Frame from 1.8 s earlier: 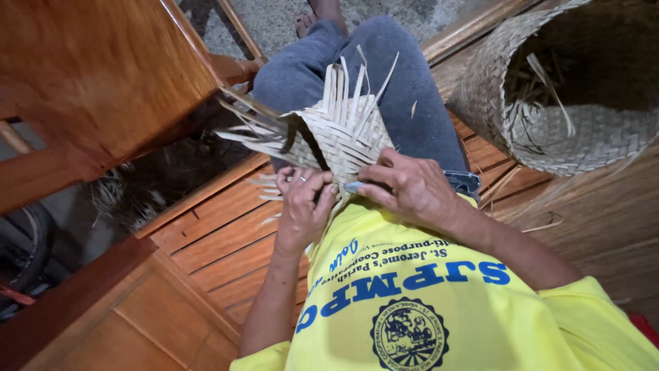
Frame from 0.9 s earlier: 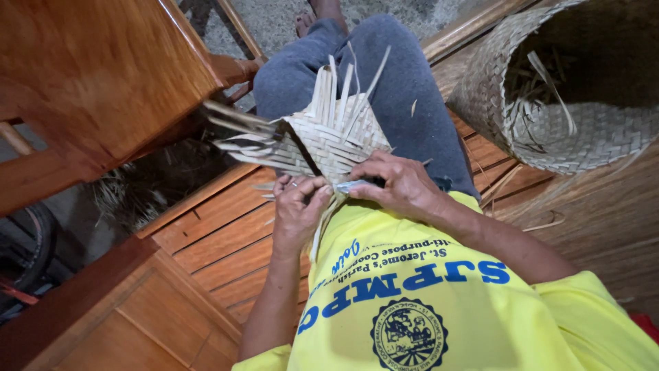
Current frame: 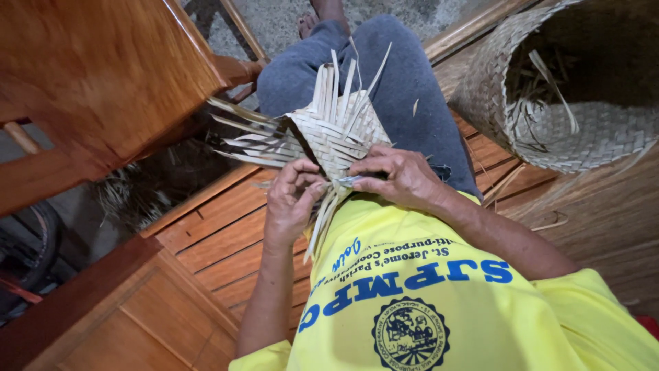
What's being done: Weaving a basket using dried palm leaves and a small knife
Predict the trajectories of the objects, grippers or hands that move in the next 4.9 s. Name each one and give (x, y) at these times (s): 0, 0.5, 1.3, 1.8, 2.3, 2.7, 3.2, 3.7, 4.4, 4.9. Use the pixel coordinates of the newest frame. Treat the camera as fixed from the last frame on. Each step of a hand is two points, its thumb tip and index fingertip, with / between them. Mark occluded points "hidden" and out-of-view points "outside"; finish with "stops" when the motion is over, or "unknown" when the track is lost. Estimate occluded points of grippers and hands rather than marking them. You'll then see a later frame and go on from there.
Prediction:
partly woven palm-leaf basket: (338, 138) (339, 139) (337, 134) (337, 133) (337, 133) (337, 132) (337, 133) (336, 132) (332, 131) (324, 133)
small knife: (360, 179) (361, 180) (369, 172) (370, 165) (368, 165) (367, 165) (368, 165) (368, 165) (361, 192) (352, 195)
left hand: (323, 185)/(317, 168) (330, 189)/(315, 158) (336, 178)/(333, 180) (334, 189)/(322, 174) (325, 175)/(325, 174) (320, 171)/(323, 173) (325, 177)/(325, 175) (327, 171)/(323, 167) (336, 165)/(319, 146) (336, 165)/(324, 141)
right hand: (356, 188)/(351, 177) (360, 186)/(351, 173) (356, 179)/(361, 167) (359, 172)/(362, 162) (357, 171)/(360, 163) (357, 171)/(360, 165) (357, 172)/(359, 165) (358, 172)/(360, 164) (348, 177)/(340, 172) (339, 174)/(330, 174)

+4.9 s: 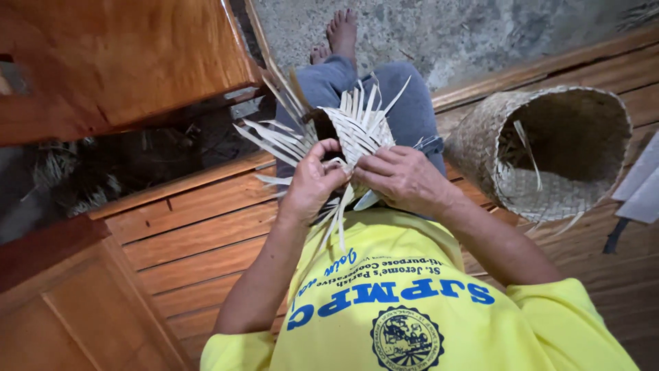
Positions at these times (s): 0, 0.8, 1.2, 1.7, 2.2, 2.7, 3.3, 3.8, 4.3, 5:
partly woven palm-leaf basket: (352, 139) (365, 154) (364, 168) (352, 164) (355, 161) (355, 163) (356, 163) (360, 158) stops
small knife: (371, 198) (402, 225) (421, 230) (379, 196) (379, 200) (394, 201) (390, 200) (402, 195) (400, 188) (389, 197)
left hand: (350, 173)/(342, 149) (351, 180)/(329, 141) (347, 199)/(334, 163) (341, 198)/(315, 156) (344, 193)/(343, 186) (343, 193)/(341, 188) (342, 181)/(332, 154) (341, 184)/(348, 168) (344, 177)/(339, 162) (355, 183)/(346, 161)
right hand: (365, 176)/(354, 174) (390, 220)/(378, 196) (401, 233)/(395, 214) (375, 202)/(370, 189) (368, 208)/(370, 195) (381, 209)/(385, 202) (379, 205)/(382, 200) (379, 202)/(383, 204) (404, 188)/(388, 165) (380, 201)/(371, 187)

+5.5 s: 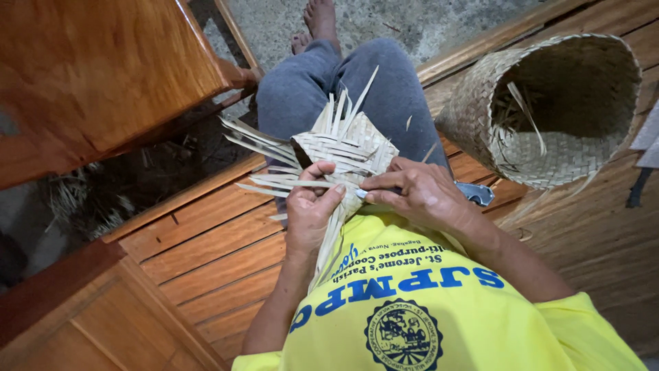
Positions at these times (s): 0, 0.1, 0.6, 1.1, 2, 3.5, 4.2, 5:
left hand: (345, 187)/(331, 165) (346, 186)/(333, 164) (345, 185)/(330, 167) (346, 193)/(349, 182) (343, 192)/(335, 197) (339, 196)/(336, 195) (335, 194)/(336, 194) (344, 197)/(341, 195)

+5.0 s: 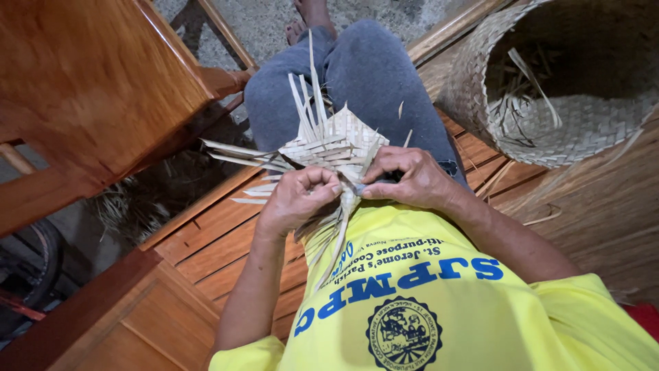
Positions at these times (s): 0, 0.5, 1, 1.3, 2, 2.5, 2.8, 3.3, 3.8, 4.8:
left hand: (340, 194)/(338, 193) (340, 192)/(339, 194) (344, 193)/(342, 195) (343, 193)/(342, 195) (340, 190)/(338, 190) (339, 195)/(335, 199) (336, 193)/(336, 196) (342, 196)/(338, 196) (349, 192)/(341, 191) (333, 184)/(326, 161)

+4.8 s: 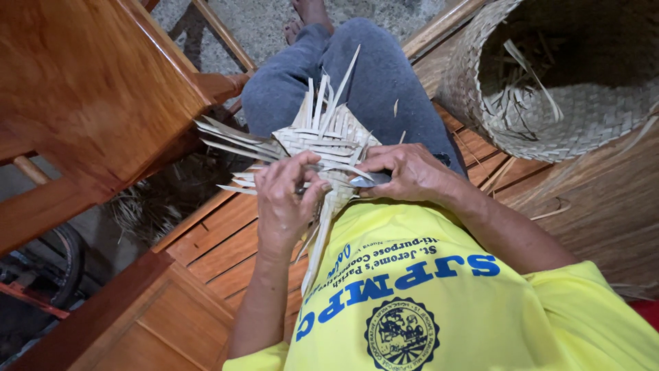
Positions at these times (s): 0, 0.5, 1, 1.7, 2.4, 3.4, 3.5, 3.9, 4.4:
partly woven palm-leaf basket: (329, 150) (329, 150) (328, 153) (327, 153) (325, 148) (325, 143) (326, 142) (322, 172) (311, 164)
small knife: (373, 179) (373, 180) (374, 179) (373, 177) (357, 201) (391, 211) (396, 215) (441, 256) (336, 162)
left hand: (328, 182)/(319, 159) (335, 189)/(333, 174) (328, 203)/(290, 181) (334, 190)/(329, 184) (342, 180)/(335, 182) (332, 187)/(318, 152) (330, 186)/(317, 153) (321, 195)/(320, 162) (320, 190)/(293, 154)
right hand: (364, 196)/(354, 180) (364, 198)/(349, 179) (362, 196)/(354, 180) (362, 191)/(359, 178) (341, 192)/(346, 184) (374, 201)/(374, 184) (380, 204)/(380, 189) (412, 256)/(389, 199) (327, 168)/(310, 141)

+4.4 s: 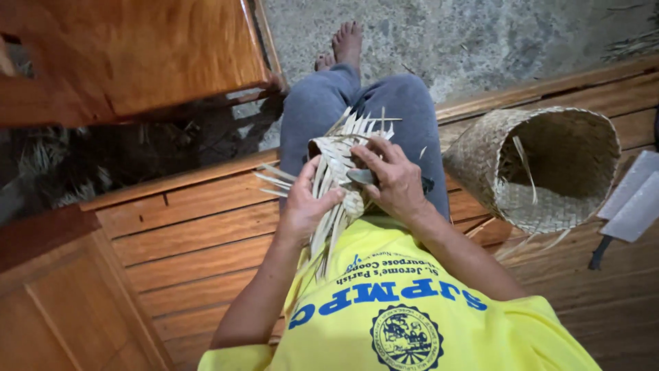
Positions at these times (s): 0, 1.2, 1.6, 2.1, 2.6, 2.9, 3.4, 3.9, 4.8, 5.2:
small knife: (367, 177) (373, 168) stops
left hand: (344, 195)/(327, 156) (327, 164)/(333, 161) (323, 167)/(337, 159) (341, 166)/(346, 162) (329, 169)/(325, 171) (324, 170)/(320, 171) (322, 167)/(318, 170) (323, 169)/(320, 172) (333, 162)/(330, 160) (327, 164)/(325, 162)

